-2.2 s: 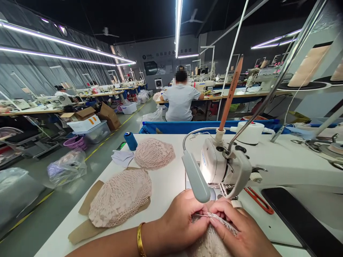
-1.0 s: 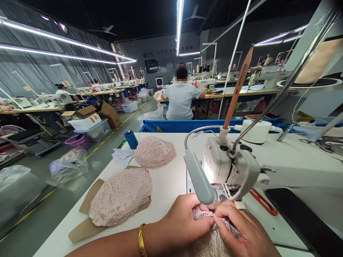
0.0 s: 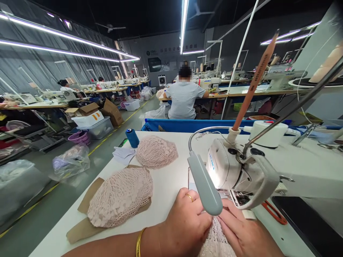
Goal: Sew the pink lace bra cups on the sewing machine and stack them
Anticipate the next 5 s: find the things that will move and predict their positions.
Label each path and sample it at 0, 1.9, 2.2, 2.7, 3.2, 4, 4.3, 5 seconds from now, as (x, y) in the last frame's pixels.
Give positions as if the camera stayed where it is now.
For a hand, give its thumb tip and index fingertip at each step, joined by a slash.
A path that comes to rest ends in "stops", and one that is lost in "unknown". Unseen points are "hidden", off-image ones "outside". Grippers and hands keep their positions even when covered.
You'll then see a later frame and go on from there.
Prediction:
pink lace bra cup: (215, 239) (212, 206) (213, 206) (213, 209) (212, 217) (212, 221) (213, 218) (217, 209)
left hand: (210, 217)/(207, 223) (203, 211)/(215, 208) (212, 209)/(219, 210) (220, 228)/(220, 213) (217, 226)/(208, 229) (206, 223)/(207, 226) unknown
right hand: (222, 218)/(210, 208) (226, 205)/(218, 202) (227, 205)/(220, 201) (227, 207)/(219, 208) (225, 218)/(218, 218) (229, 223)/(218, 224) (219, 232)/(212, 207) (223, 212)/(216, 212)

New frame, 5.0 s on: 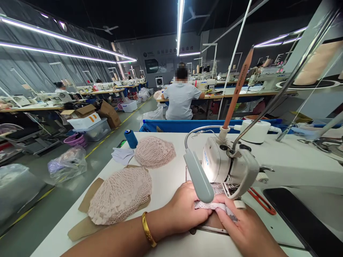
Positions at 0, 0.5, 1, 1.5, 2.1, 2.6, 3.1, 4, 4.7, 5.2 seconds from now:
pink lace bra cup: (213, 203) (209, 213) (210, 212) (210, 210) (205, 197) (204, 196) (204, 194) (213, 226) (211, 225) (211, 219)
left hand: (212, 211)/(208, 212) (203, 225)/(201, 229) (204, 216)/(200, 217) (201, 218)/(202, 223) unknown
right hand: (218, 206)/(213, 206) (231, 229)/(217, 228) (232, 219)/(211, 211) (230, 220)/(213, 215) (223, 211)/(208, 193) (223, 206)/(208, 189) (225, 205)/(212, 197) (232, 213)/(216, 208) (227, 216)/(209, 206) (230, 220)/(212, 214)

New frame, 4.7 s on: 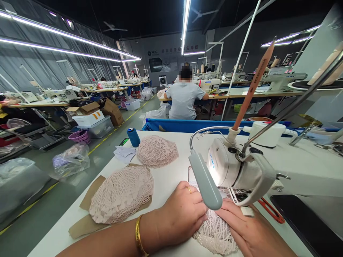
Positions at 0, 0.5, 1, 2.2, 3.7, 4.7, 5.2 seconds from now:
pink lace bra cup: (214, 230) (214, 223) (211, 214) (192, 178) (208, 230) hidden hidden
left hand: (206, 215)/(203, 214) (209, 226)/(204, 225) (205, 224)/(202, 229) (202, 200)/(199, 203) (197, 209)/(197, 213) (208, 222)/(210, 220) unknown
right hand: (231, 220)/(212, 209) (235, 226)/(216, 218) (234, 228)/(216, 221) (232, 213)/(213, 198) (217, 226)/(215, 202) unknown

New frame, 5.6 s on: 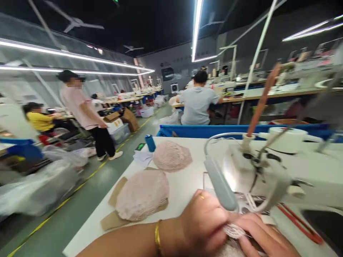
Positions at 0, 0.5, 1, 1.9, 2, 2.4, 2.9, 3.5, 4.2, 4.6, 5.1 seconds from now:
pink lace bra cup: (230, 244) (232, 246) (234, 246) outside outside (243, 253) (239, 249) (243, 245) (243, 246) (244, 244) (256, 242)
left hand: (234, 235)/(228, 229) (224, 222)/(232, 224) (232, 225)/(235, 230) outside outside (235, 238)/(226, 238) (237, 246)/(228, 230) (240, 243)/(230, 224) (242, 243)/(231, 222) (241, 241)/(232, 219) (220, 223)/(232, 215)

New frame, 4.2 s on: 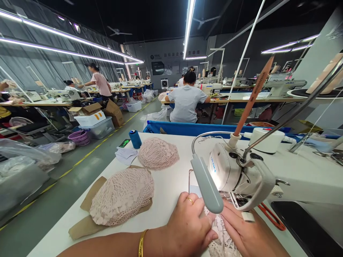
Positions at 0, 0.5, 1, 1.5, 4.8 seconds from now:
pink lace bra cup: (221, 238) (221, 238) (232, 234) (230, 233) (198, 201)
left hand: (220, 237)/(211, 217) (219, 235)/(212, 215) (201, 219)/(213, 210) (216, 213)/(216, 213) (205, 236)/(195, 234)
right hand: (225, 216)/(212, 200) (224, 212)/(213, 202) (228, 221)/(217, 211) (228, 216)/(219, 210) (231, 231)/(216, 220)

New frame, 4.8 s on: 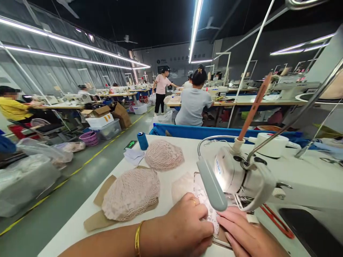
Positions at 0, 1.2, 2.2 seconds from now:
pink lace bra cup: (203, 201) (204, 201) (192, 186)
left hand: (210, 235)/(200, 233) (206, 229)/(205, 233) (207, 210)/(203, 218)
right hand: (236, 233)/(220, 221) (237, 234)/(221, 229) (228, 219)/(217, 205)

